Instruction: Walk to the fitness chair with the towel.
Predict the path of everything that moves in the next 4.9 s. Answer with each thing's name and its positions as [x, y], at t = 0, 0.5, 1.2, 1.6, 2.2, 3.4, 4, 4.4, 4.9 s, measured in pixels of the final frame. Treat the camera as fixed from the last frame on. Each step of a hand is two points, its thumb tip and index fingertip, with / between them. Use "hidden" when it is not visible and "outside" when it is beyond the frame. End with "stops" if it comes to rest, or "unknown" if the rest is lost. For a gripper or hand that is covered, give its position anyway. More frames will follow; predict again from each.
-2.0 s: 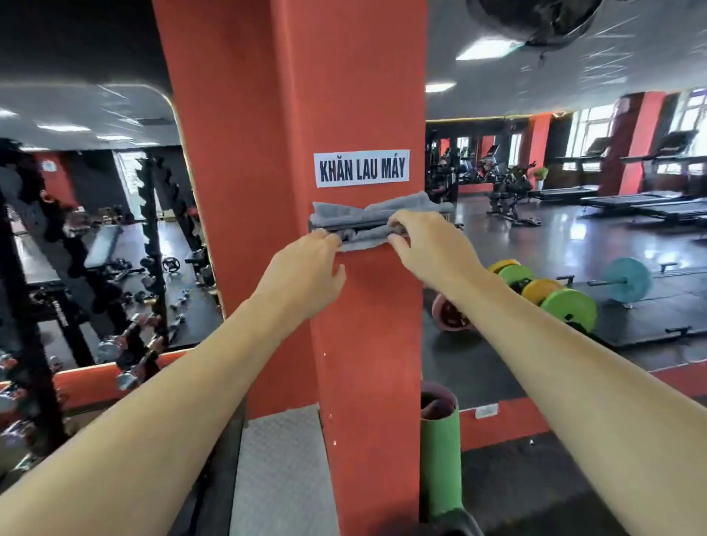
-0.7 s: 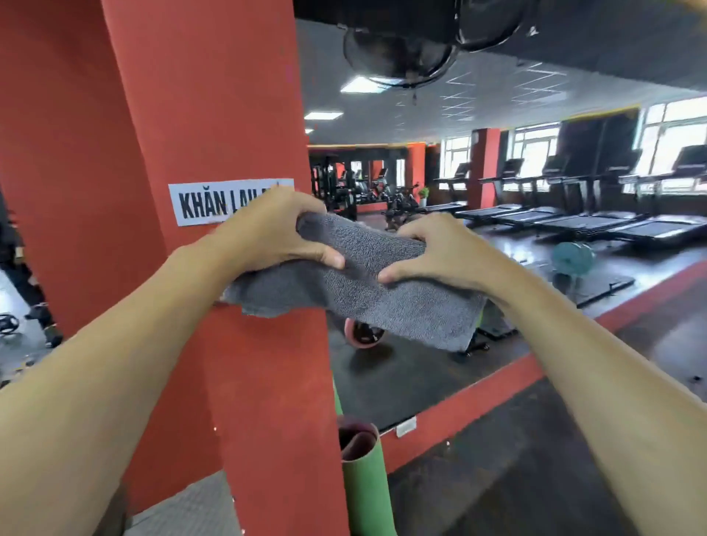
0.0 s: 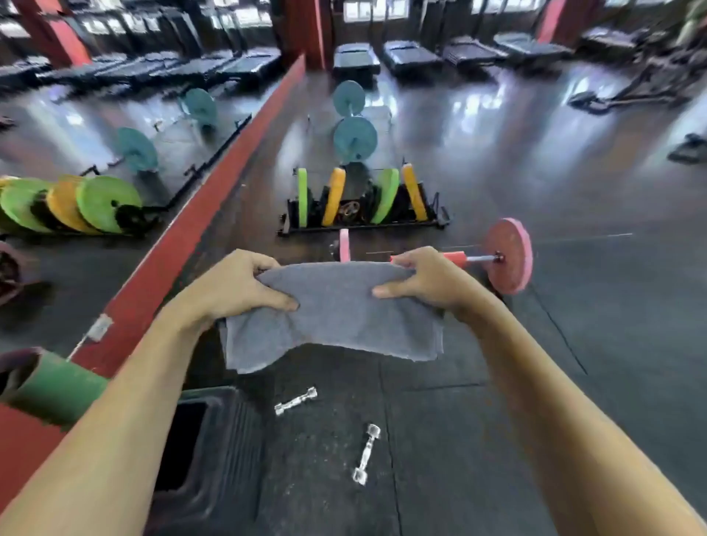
gray towel: [335, 309] outside outside outside hidden hidden hidden hidden hidden
left hand: [293, 311]/[288, 299] outside outside outside unknown
right hand: [371, 297]/[392, 296] outside outside outside unknown

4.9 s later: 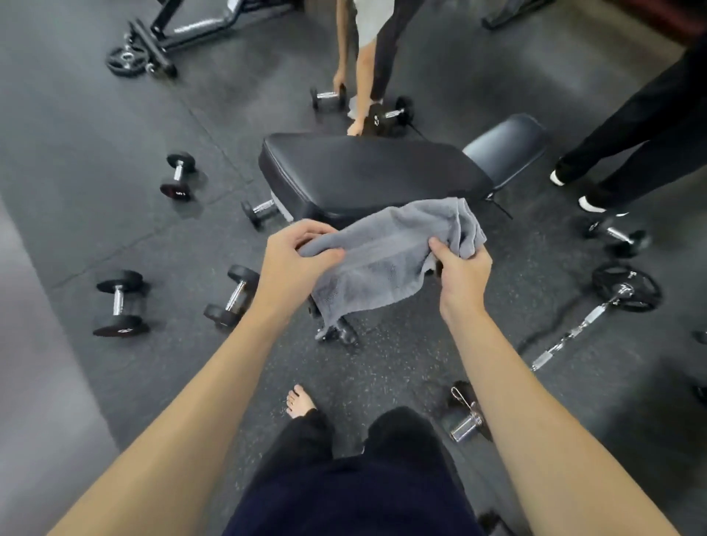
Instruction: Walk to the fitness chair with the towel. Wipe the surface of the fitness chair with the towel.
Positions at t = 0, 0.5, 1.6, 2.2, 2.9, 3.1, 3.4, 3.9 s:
gray towel: [383, 256] [360, 147] [320, 172] [344, 169] [407, 164] [428, 166] [385, 164] [449, 172]
left hand: [342, 253]/[342, 240] [339, 159]/[335, 153] [297, 142]/[274, 134] [314, 154]/[292, 138] [368, 141]/[352, 126] [366, 144]/[349, 129] [365, 143]/[348, 129] [376, 146]/[355, 133]
right hand: [433, 244]/[444, 230] [373, 128]/[392, 113] [307, 154]/[296, 140] [333, 155]/[322, 142] [398, 150]/[392, 136] [421, 150]/[417, 138] [374, 149]/[365, 136] [444, 161]/[440, 148]

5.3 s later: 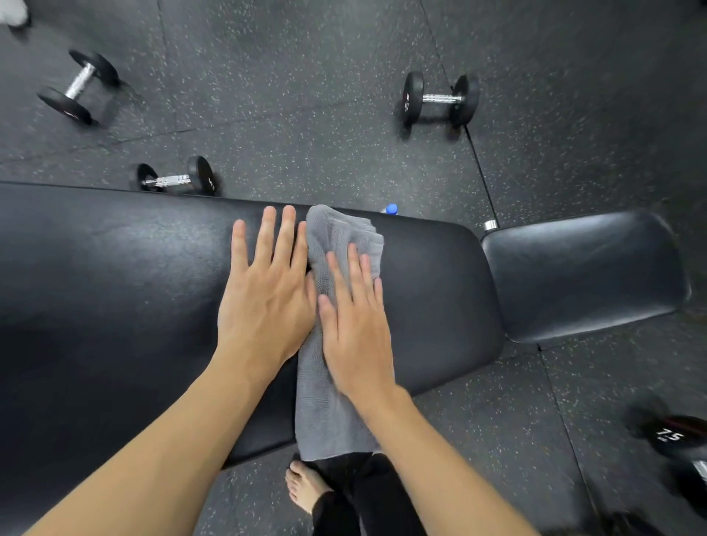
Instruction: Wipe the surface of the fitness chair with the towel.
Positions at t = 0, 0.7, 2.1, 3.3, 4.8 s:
gray towel: [337, 332] [415, 297] [552, 283] [553, 259] [651, 306]
left hand: [310, 266]/[296, 218] [361, 255]/[345, 218] [462, 259]/[442, 228] [483, 267]/[465, 232] [546, 294]/[555, 255]
right hand: [323, 293]/[331, 252] [403, 264]/[413, 229] [552, 290]/[539, 268] [542, 219]/[541, 224] [657, 291]/[696, 283]

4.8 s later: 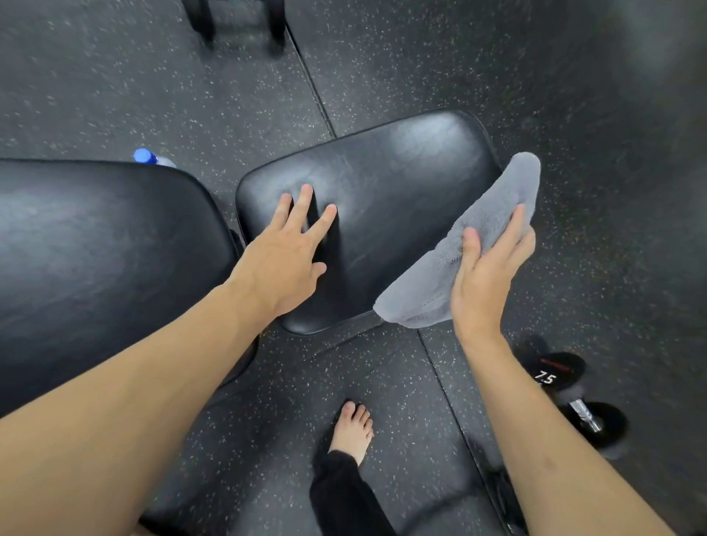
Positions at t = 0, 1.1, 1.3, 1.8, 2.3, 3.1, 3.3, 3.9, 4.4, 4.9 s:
gray towel: [470, 252] [337, 279] [328, 277] [317, 294] [328, 328] [47, 193] [73, 171] outside hidden hidden
left hand: [326, 258]/[331, 196] [208, 239]/[234, 202] [179, 233]/[201, 195] [197, 244]/[204, 214] [175, 256]/[180, 228] outside outside outside unknown
right hand: [471, 229]/[521, 210] [363, 290]/[307, 265] [351, 298]/[281, 261] [313, 320]/[250, 277] [342, 355]/[315, 347] [44, 260]/[61, 183] [25, 181]/[68, 139] outside unknown

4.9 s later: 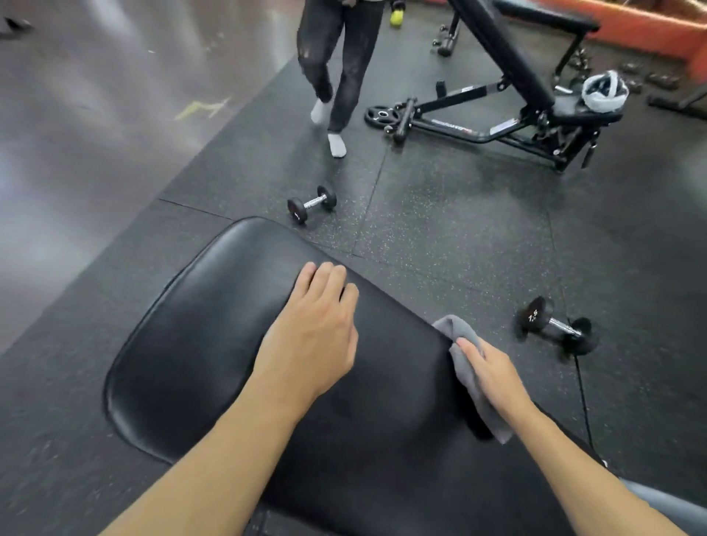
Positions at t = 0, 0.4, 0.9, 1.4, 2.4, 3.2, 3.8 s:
gray towel: [471, 370] [464, 371] [333, 279] [227, 254] [332, 486] [329, 479] outside
left hand: [344, 317]/[339, 300] [337, 316]/[338, 308] [209, 242]/[223, 223] [145, 218]/[192, 230] [283, 332]/[295, 281] [275, 332]/[297, 314] [337, 379]/[346, 346]
right hand: [458, 338]/[449, 349] [450, 335]/[440, 343] [315, 248]/[318, 251] [154, 259]/[186, 265] [323, 527]/[309, 500] [280, 515]/[326, 467] outside/[479, 534]

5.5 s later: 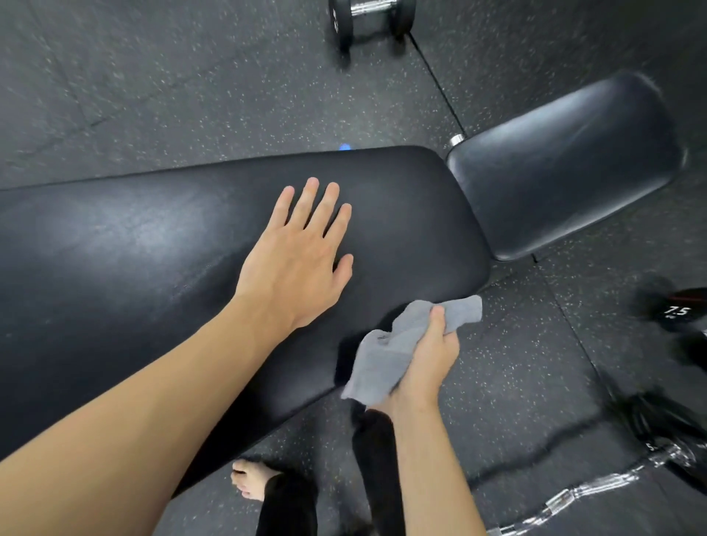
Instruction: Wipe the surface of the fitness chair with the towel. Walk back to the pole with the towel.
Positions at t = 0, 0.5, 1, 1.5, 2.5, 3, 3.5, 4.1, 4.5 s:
gray towel: [400, 345] [441, 200] [370, 233] outside hidden hidden hidden hidden hidden
left hand: [348, 251]/[339, 199] [361, 248]/[351, 199] [321, 209]/[316, 174] outside unknown
right hand: [437, 301]/[427, 300] [434, 159]/[431, 162] [335, 211]/[352, 166] outside unknown

